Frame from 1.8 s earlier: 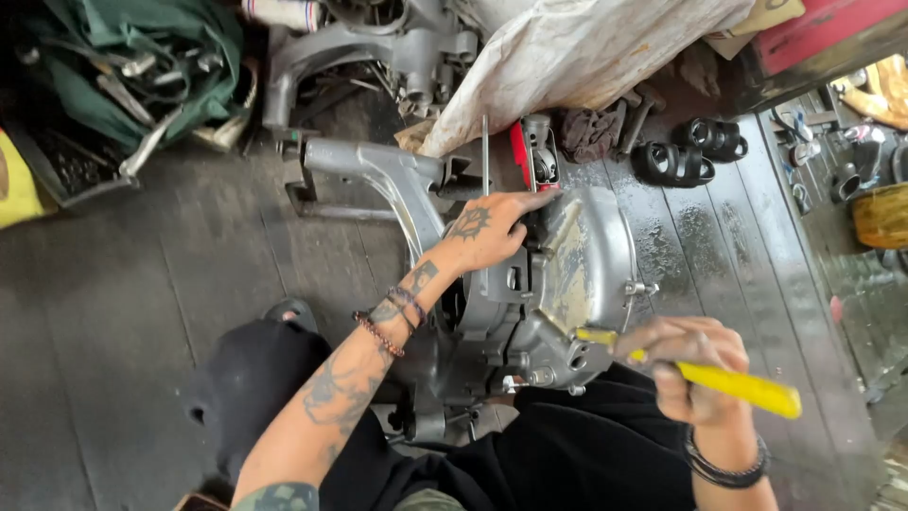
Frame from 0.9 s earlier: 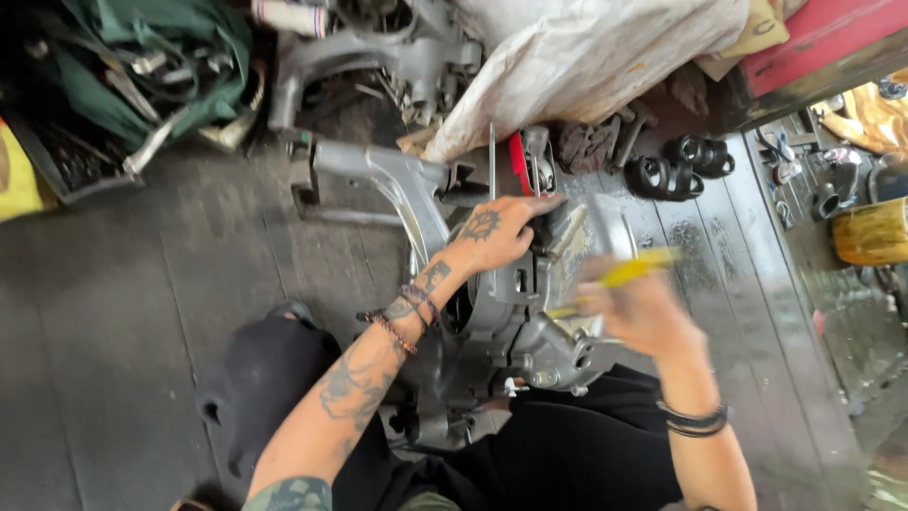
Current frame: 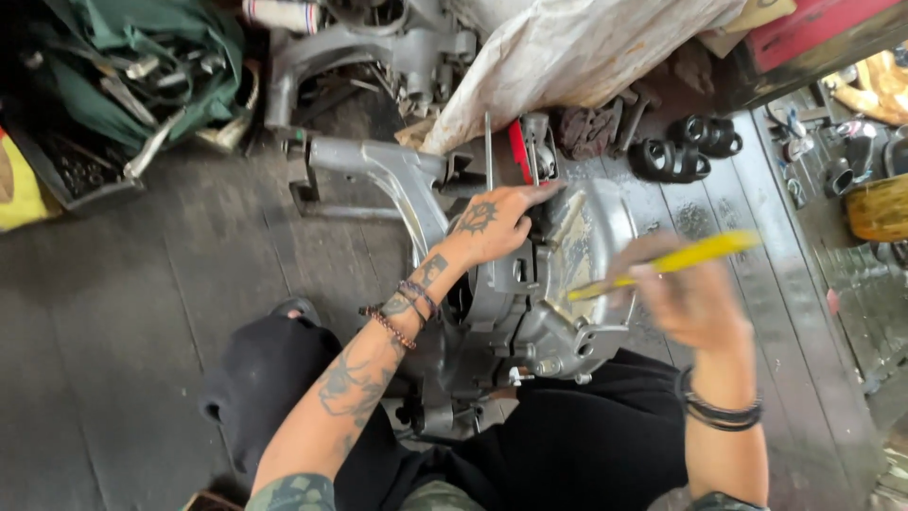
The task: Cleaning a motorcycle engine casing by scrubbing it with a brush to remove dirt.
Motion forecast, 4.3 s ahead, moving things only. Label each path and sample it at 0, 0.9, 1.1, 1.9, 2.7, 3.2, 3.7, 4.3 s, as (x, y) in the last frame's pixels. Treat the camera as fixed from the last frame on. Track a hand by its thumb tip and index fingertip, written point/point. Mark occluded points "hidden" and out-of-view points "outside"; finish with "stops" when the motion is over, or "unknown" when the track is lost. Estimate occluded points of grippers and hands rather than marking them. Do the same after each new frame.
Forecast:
yellow-handled wire brush: (661, 265) (668, 278) (704, 275) (701, 265) (708, 336) (658, 271) (647, 255) (696, 243)
right hand: (628, 271)/(612, 279) (639, 272)/(617, 277) (673, 270)/(664, 270) (675, 266)/(669, 267) (692, 331)/(678, 333) (627, 278)/(614, 271) (617, 257)/(609, 258) (671, 240)/(665, 237)

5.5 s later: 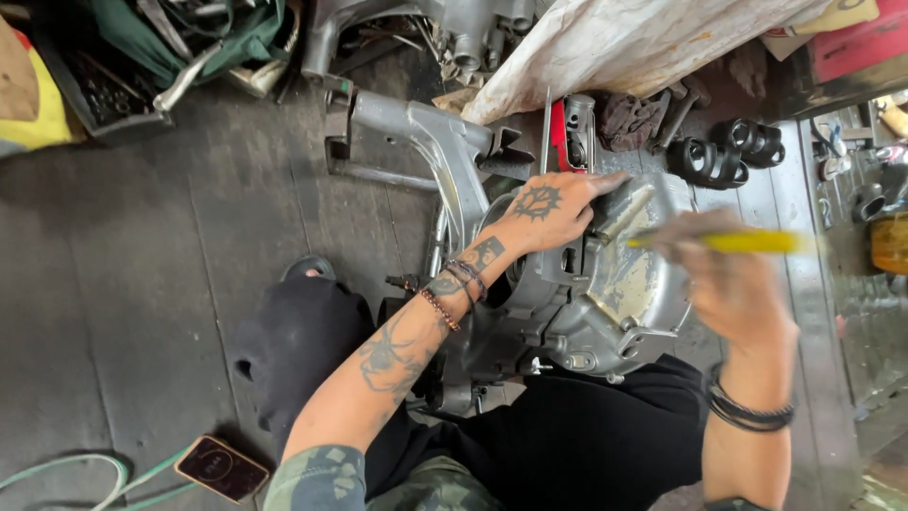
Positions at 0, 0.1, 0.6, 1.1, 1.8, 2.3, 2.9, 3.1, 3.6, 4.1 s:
yellow-handled wire brush: (712, 243) (738, 235) (739, 228) (747, 208) (780, 187) (712, 111) (667, 124) (680, 122) (665, 128) (662, 141)
right hand: (673, 245)/(655, 242) (715, 238)/(691, 228) (713, 228)/(695, 222) (726, 206)/(714, 210) (744, 179)/(727, 179) (704, 86)/(695, 103) (654, 103)/(651, 142) (673, 96)/(674, 115) (661, 99)/(657, 130) (657, 122)/(659, 145)

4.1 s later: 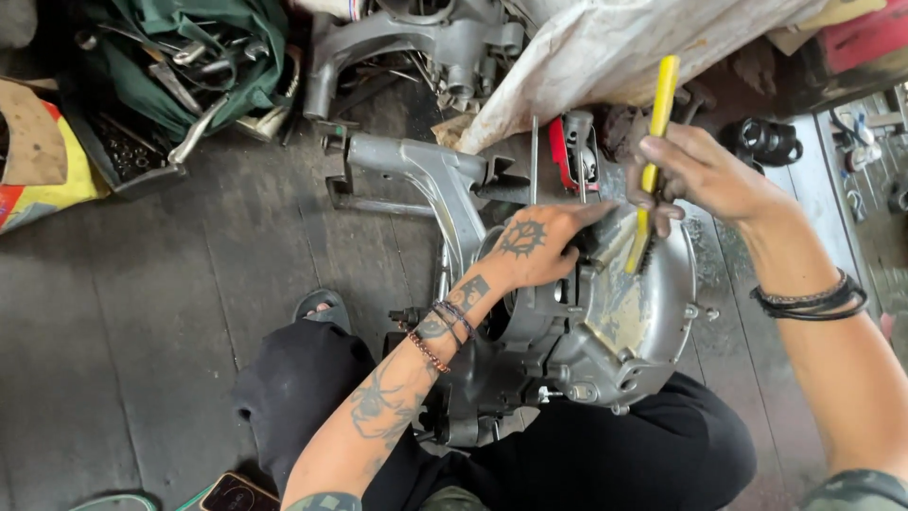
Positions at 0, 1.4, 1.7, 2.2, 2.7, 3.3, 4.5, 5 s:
yellow-handled wire brush: (651, 168) (784, 322) (792, 299) (787, 288) (744, 357) (733, 401) (590, 273) (546, 316)
grey metal engine casing: (550, 309) (547, 314) (540, 303) (545, 310) (543, 310) (544, 307) (527, 319) (523, 308)
left hand: (562, 247)/(608, 201) (601, 243)/(634, 189) (608, 364)/(675, 344) (633, 253)/(663, 225) (593, 218)/(595, 203) (592, 226)/(600, 201) (591, 284)/(607, 213) (548, 318)/(570, 262)
right hand: (643, 150)/(649, 171) (792, 311)/(800, 300) (801, 306)/(857, 290) (788, 319)/(857, 274) (700, 333)/(725, 331) (679, 378)/(702, 386) (712, 295)/(752, 262) (691, 322)/(711, 286)

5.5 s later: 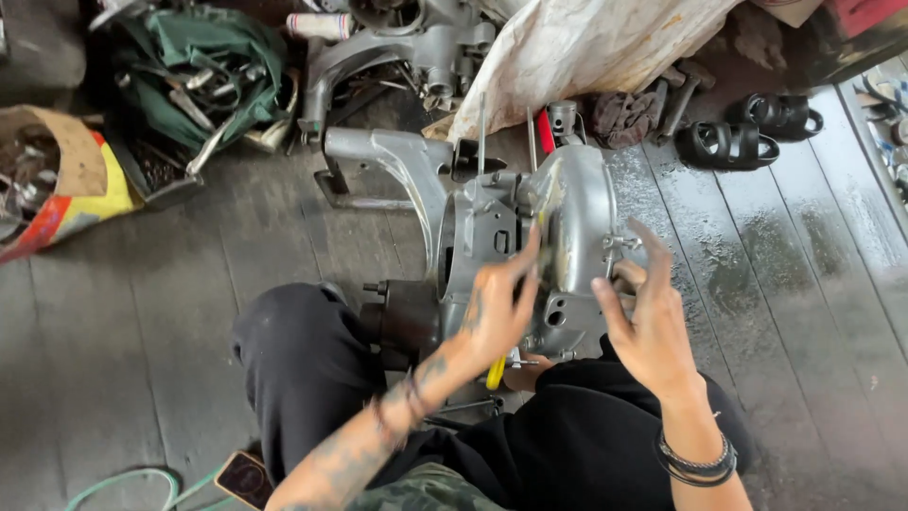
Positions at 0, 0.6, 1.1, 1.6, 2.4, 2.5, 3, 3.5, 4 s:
yellow-handled wire brush: (519, 298) (515, 295) (500, 297) (494, 273) (487, 229) (480, 238) (488, 239) (477, 252) (496, 239)
grey metal engine casing: (497, 270) (490, 270) (485, 264) (475, 245) (468, 224) (465, 231) (467, 215) (465, 230) (467, 225)
left hand: (527, 267)/(539, 222) (527, 264)/(540, 231) (516, 254)/(521, 216) (505, 279)/(505, 249) (497, 227)/(496, 220) (496, 208)/(497, 198) (489, 244)/(501, 220) (495, 225)/(495, 230) (497, 248)/(497, 236)
right hand: (602, 278)/(637, 219) (591, 271)/(639, 213) (582, 259)/(573, 255) (565, 247)/(553, 249) (544, 222)/(535, 239) (540, 231)/(535, 251) (535, 228)/(544, 226) (544, 234)/(543, 259) (548, 232)/(541, 250)

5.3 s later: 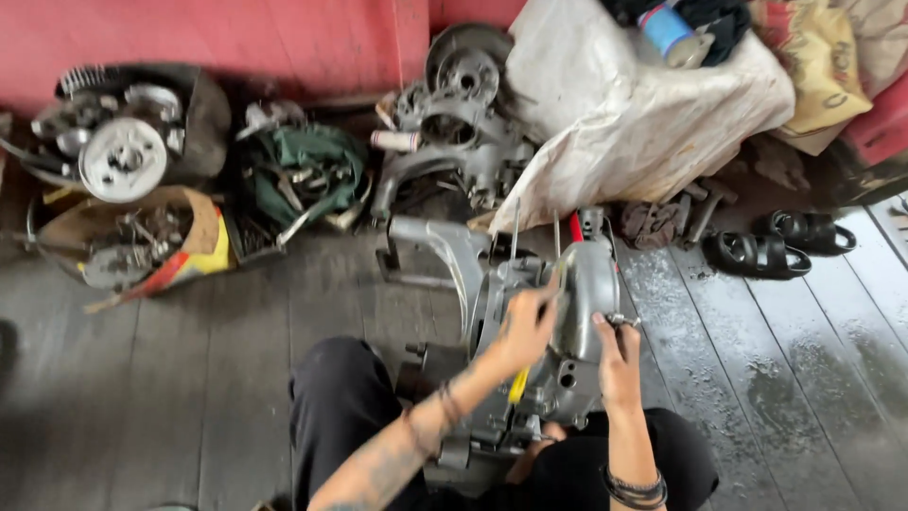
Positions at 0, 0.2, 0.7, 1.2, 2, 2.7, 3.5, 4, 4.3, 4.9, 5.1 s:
yellow-handled wire brush: (542, 326) (544, 350) (539, 326) (536, 336) (560, 341) (545, 308) (664, 239) (618, 230) (630, 224) (604, 230) (589, 243)
grey metal engine casing: (514, 329) (518, 329) (514, 330) (517, 332) (510, 331) (527, 343) (515, 323) (523, 335) (526, 340) stops
left hand: (553, 293)/(559, 308) (555, 330)/(564, 310) (559, 288)/(547, 319) (553, 320)/(559, 301) (581, 325)/(596, 292) (571, 272)/(578, 275) (546, 225)/(553, 228) (563, 259)/(580, 259) (565, 260)/(586, 258) (560, 263)/(579, 257) (562, 267)/(580, 258)
right hand: (597, 318)/(601, 324) (597, 314)/(604, 320) (594, 313)/(607, 318) (605, 322)/(603, 325) (597, 324)/(597, 315) (556, 350)/(576, 313) (661, 231)/(650, 243) (603, 217)/(603, 238) (618, 211)/(616, 233) (584, 228)/(587, 236) (566, 249)/(577, 251)

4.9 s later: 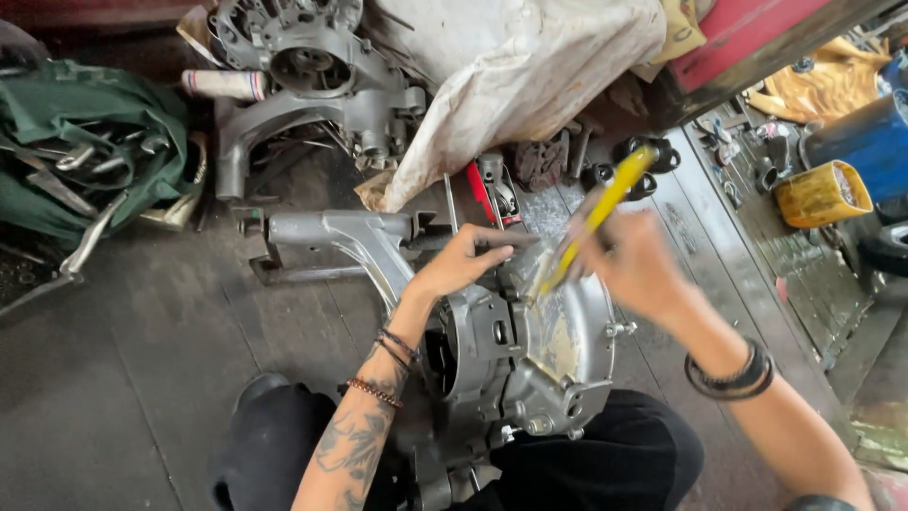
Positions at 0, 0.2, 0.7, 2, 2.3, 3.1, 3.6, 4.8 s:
yellow-handled wire brush: (593, 223) (574, 239) (573, 224) (610, 189) (606, 188) (574, 245) (572, 223) (541, 272)
right hand: (570, 222)/(567, 229) (548, 249)/(556, 247) (558, 230)/(559, 226) (588, 189)/(585, 203) (571, 215)/(577, 220) (559, 253)/(561, 261) (558, 225)/(568, 238) (526, 274)/(544, 290)

